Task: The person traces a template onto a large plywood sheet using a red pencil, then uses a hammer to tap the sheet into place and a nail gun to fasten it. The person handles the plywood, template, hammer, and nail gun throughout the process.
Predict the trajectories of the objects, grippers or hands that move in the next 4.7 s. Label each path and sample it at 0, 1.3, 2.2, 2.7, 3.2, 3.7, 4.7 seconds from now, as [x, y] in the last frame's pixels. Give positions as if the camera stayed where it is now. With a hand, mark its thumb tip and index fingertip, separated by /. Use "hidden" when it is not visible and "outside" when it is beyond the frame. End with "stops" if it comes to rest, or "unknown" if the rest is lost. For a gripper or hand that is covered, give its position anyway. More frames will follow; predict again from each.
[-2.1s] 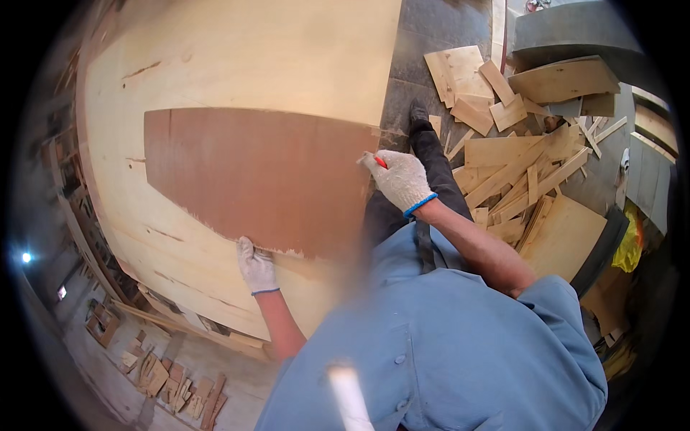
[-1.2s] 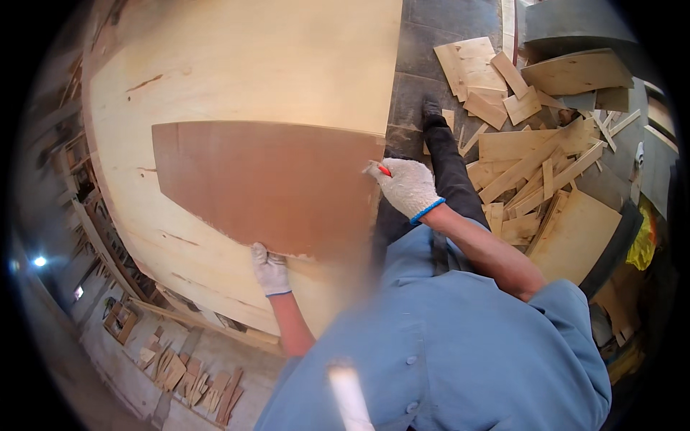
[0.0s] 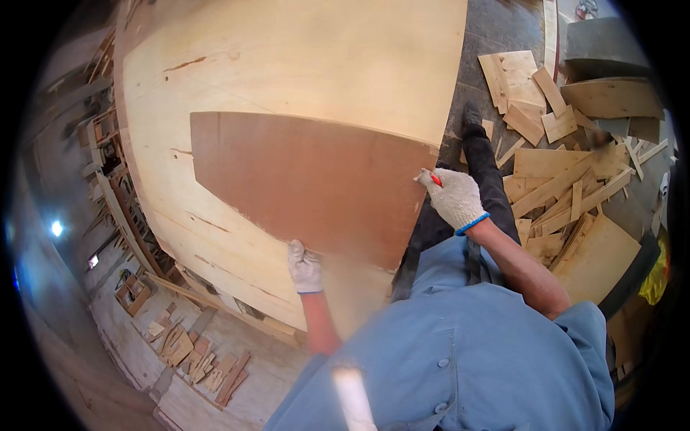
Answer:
red pencil: [434, 179] [439, 176] [443, 172] [443, 165] [448, 168] [451, 157] [466, 128]
left hand: [292, 245]/[292, 234] [321, 251]/[308, 245] [322, 248]/[301, 241] [349, 252]/[319, 244] [406, 245]/[378, 234] stops
right hand: [422, 174]/[429, 185] [424, 169]/[430, 179] [428, 166]/[431, 176] [429, 166]/[437, 177] [434, 169]/[442, 178] [437, 159]/[437, 166] [446, 122]/[436, 128]

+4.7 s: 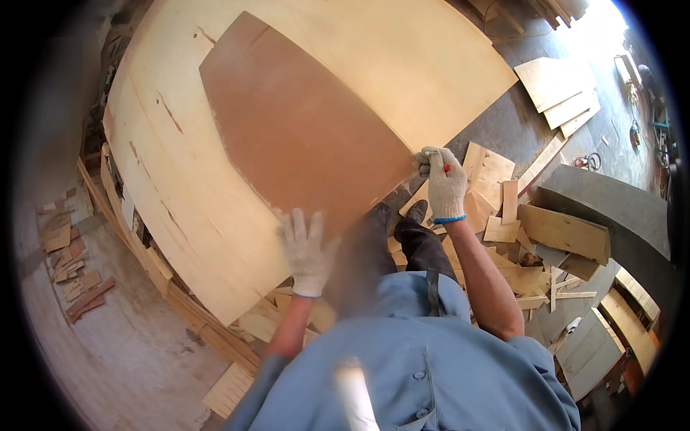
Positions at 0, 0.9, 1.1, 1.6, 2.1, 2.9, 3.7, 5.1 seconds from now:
reddish-brown wooden template: [296, 127] [299, 131] [300, 130] [299, 135] [298, 135] [294, 138] [290, 135] [326, 138]
red pencil: [445, 167] [450, 166] [450, 166] [450, 164] [450, 165] [398, 185] [395, 184] [429, 170]
right hand: [433, 153]/[422, 154] [436, 149]/[425, 153] [436, 149]/[426, 152] [436, 149]/[424, 153] [437, 150]/[424, 153] [393, 181]/[397, 191] [393, 180]/[393, 189] [413, 170]/[414, 183]

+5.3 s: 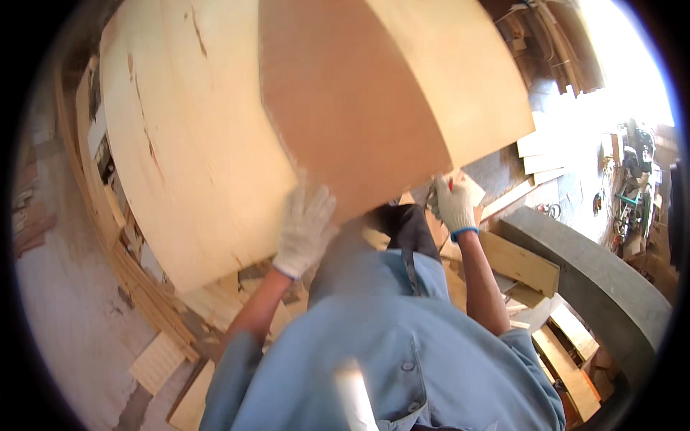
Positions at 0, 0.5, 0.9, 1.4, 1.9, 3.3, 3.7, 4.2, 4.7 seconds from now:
reddish-brown wooden template: [343, 92] [340, 80] [340, 80] [340, 80] [340, 80] [340, 80] [340, 80] [340, 80] [366, 81]
red pencil: [450, 182] [434, 36] outside outside [474, 172] [307, 212] [306, 203] outside hidden
left hand: [335, 230]/[332, 198] [366, 62]/[353, 43] [362, 64]/[352, 46] [365, 60]/[356, 42] [359, 51]/[350, 41] [367, 50]/[363, 49] [362, 51]/[359, 48] [365, 47]/[358, 39] [366, 110]/[354, 100]
right hand: [441, 178]/[434, 194] [439, 25]/[423, 34] outside outside [457, 169]/[459, 177] [298, 224]/[317, 216] [288, 210]/[310, 203] [300, 4]/outside outside

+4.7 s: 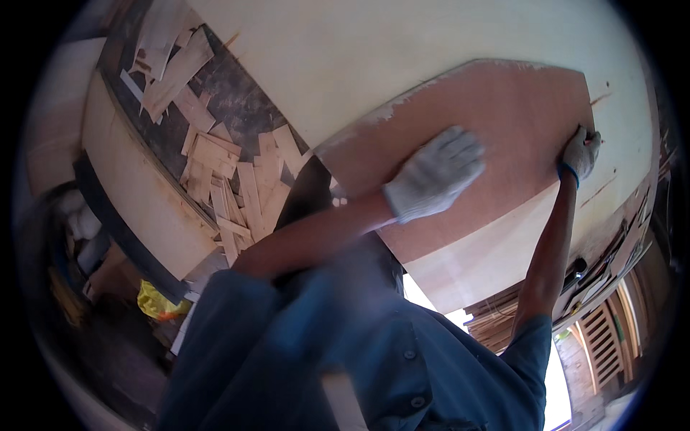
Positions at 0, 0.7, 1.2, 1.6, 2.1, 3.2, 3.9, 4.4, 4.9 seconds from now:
reddish-brown wooden template: [472, 145] [477, 153] [477, 153] [477, 153] [477, 154] [476, 156] [437, 120] [464, 127] [463, 124]
red pencil: hidden hidden hidden hidden hidden hidden [488, 276] [384, 266] [381, 270]
left hand: [462, 177]/[473, 163] [388, 235]/[376, 209] [392, 232]/[378, 208] [390, 232]/[377, 205] [390, 234]/[381, 210] [381, 219]/[365, 198] [305, 157]/[334, 127] [306, 124]/[338, 111] [307, 123]/[339, 115]
right hand: [581, 123]/[590, 129] [592, 120]/[604, 127] [592, 120]/[604, 129] [592, 122]/[604, 130] [592, 121]/[604, 129] [589, 123]/[600, 132] [504, 286]/[491, 262] [398, 267]/[404, 252] [394, 262]/[401, 251]

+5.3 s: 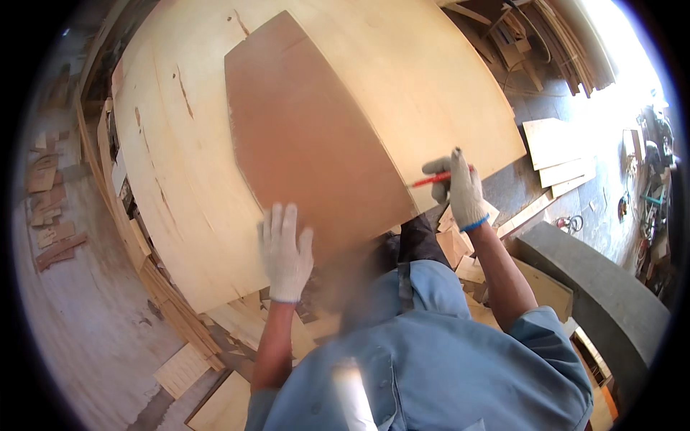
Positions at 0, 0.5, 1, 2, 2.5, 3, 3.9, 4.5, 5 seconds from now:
red pencil: [438, 178] [337, 29] [299, 10] [473, 242] [296, 165] [288, 252] [226, 72] [226, 103] [234, 38]
left hand: [307, 228]/[292, 205] [303, 133]/[288, 118] [303, 136]/[290, 122] [299, 118]/[287, 109] [305, 122]/[293, 113] [302, 121]/[298, 117] [300, 125]/[290, 117] [302, 127]/[292, 117] [306, 133]/[292, 116]
right hand: [448, 152]/[427, 169] [338, 18]/[331, 30] [295, 3]/[298, 16] [458, 239]/[452, 244] [286, 157]/[292, 167] [280, 261]/[293, 253] [209, 76]/[225, 71] [211, 104]/[227, 100] [221, 35]/[235, 39]

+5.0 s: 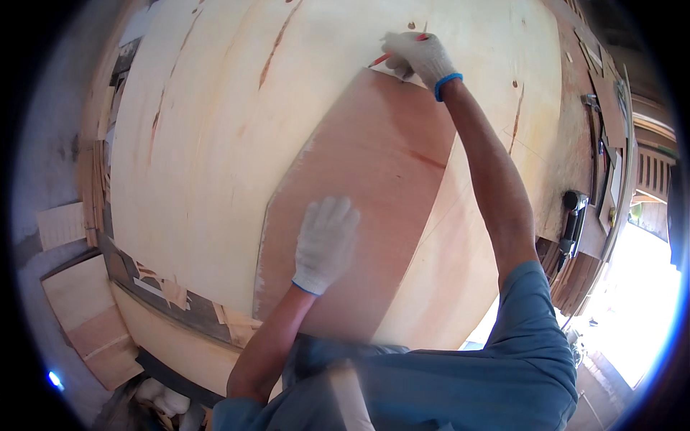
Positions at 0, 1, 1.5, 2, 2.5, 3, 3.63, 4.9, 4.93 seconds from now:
reddish-brown wooden template: [350, 205] [350, 205] [350, 205] [350, 205] [350, 205] [350, 205] [350, 205] [252, 185] [251, 185]
red pencil: [389, 55] [481, 111] [476, 130] [467, 170] [427, 83] [399, 77] [443, 233] [312, 246] [316, 255]
left hand: [350, 235]/[355, 211] [343, 234]/[348, 212] [341, 232]/[348, 210] [342, 232]/[346, 209] [345, 234]/[351, 212] [342, 232]/[349, 210] [342, 231]/[346, 208] [202, 188]/[202, 171] [202, 188]/[202, 171]
right hand: [385, 36]/[389, 54] [488, 96]/[477, 105] [481, 124]/[470, 134] [471, 161]/[455, 158] [417, 71]/[410, 81] [390, 74]/[389, 78] [439, 225]/[442, 207] [300, 230]/[302, 211] [305, 237]/[304, 219]

